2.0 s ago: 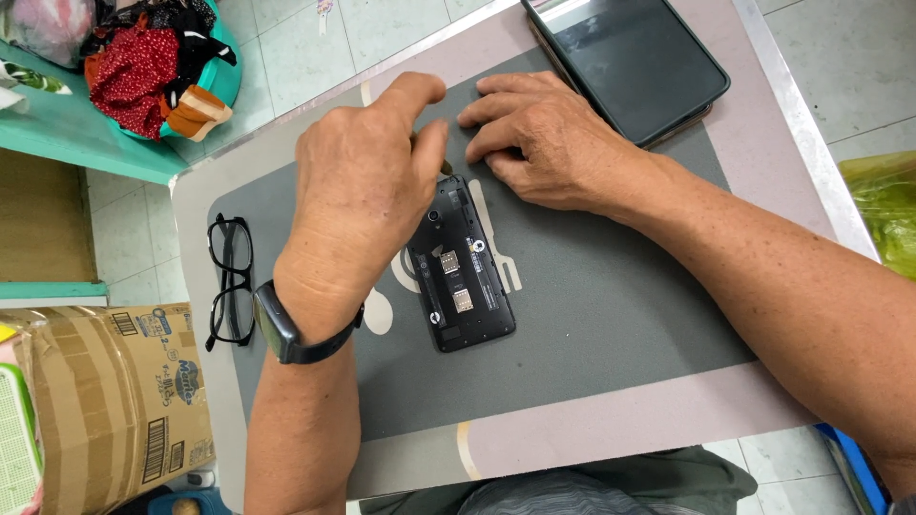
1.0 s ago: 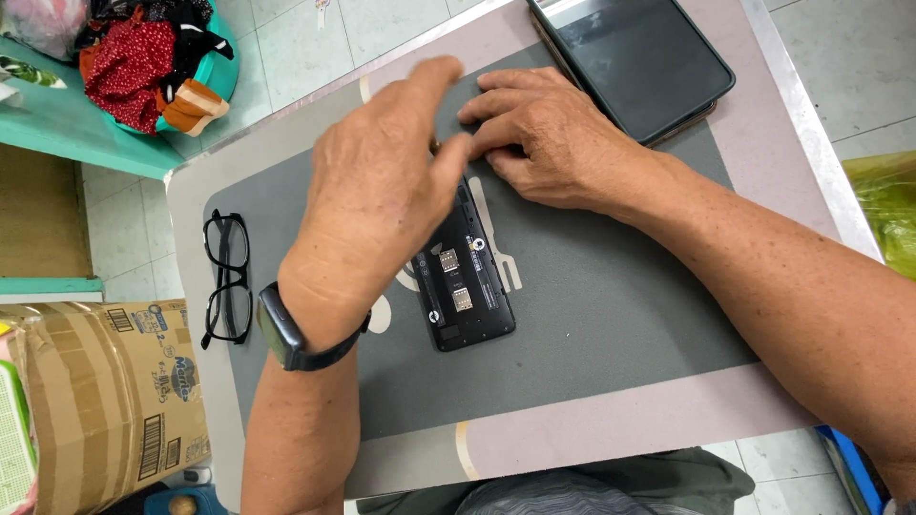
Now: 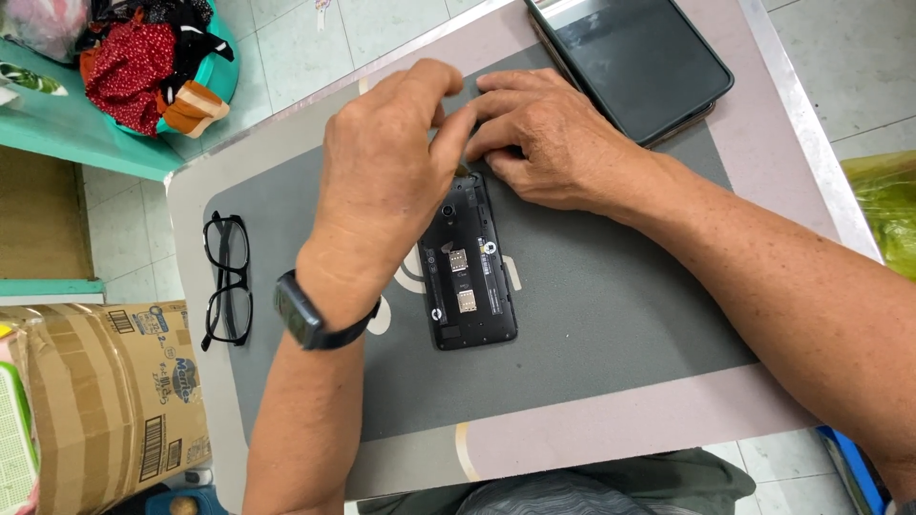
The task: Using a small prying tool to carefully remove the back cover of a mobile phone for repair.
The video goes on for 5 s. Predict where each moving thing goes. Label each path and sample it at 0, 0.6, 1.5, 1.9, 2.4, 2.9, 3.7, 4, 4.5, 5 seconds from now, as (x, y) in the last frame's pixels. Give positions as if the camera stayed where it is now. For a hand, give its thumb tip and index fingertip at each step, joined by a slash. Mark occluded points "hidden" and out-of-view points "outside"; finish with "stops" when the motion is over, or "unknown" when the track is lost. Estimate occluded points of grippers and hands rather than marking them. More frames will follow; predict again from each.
small brass-colored screwdriver: (459, 167) (453, 154) (443, 132) (449, 131) (444, 134) hidden hidden (443, 138) (439, 156) (358, 173)
left hand: (466, 107)/(455, 93) (513, 85)/(525, 60) (449, 138)/(470, 94) (455, 139)/(472, 81) (459, 125)/(470, 82) (450, 143)/(479, 97) (460, 147)/(499, 105) (458, 138)/(467, 94) (420, 138)/(449, 95) (349, 166)/(359, 118)
right hand: (504, 154)/(465, 164) (460, 175)/(470, 158) (515, 128)/(479, 139) (513, 129)/(482, 140) (509, 126)/(483, 140) (509, 129)/(481, 144) (511, 130)/(496, 147) (506, 127)/(480, 142) (507, 130)/(479, 140) (507, 129)/(478, 134)

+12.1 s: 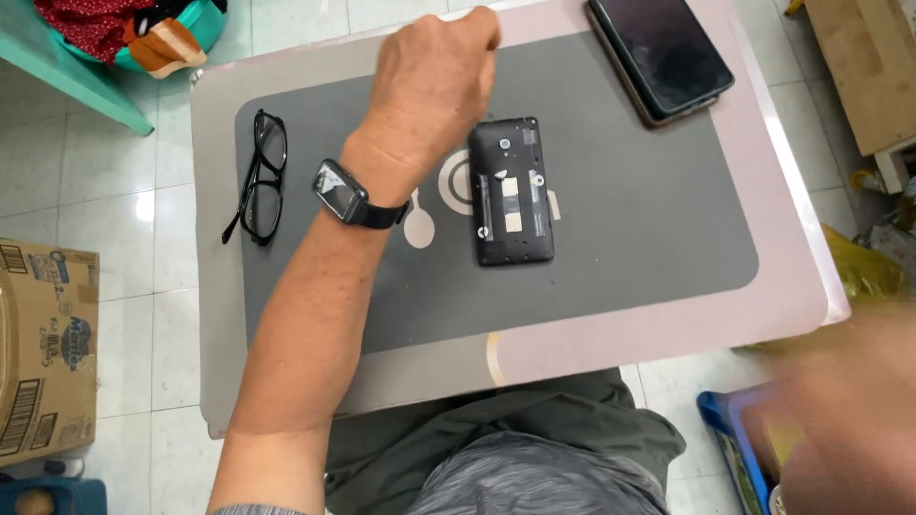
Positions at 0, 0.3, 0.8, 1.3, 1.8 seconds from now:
black phone with exposed back: (511, 192) (511, 192) (510, 202) (506, 234) (503, 242)
left hand: (467, 58)/(473, 62) (487, 64)/(494, 36) (469, 94)/(497, 59) (477, 117)/(473, 95) (473, 119)/(483, 40)
right hand: (798, 351)/(757, 308) (539, 122)/(518, 97) (528, 134)/(486, 124) (504, 150)/(466, 125) (458, 145)/(446, 142)

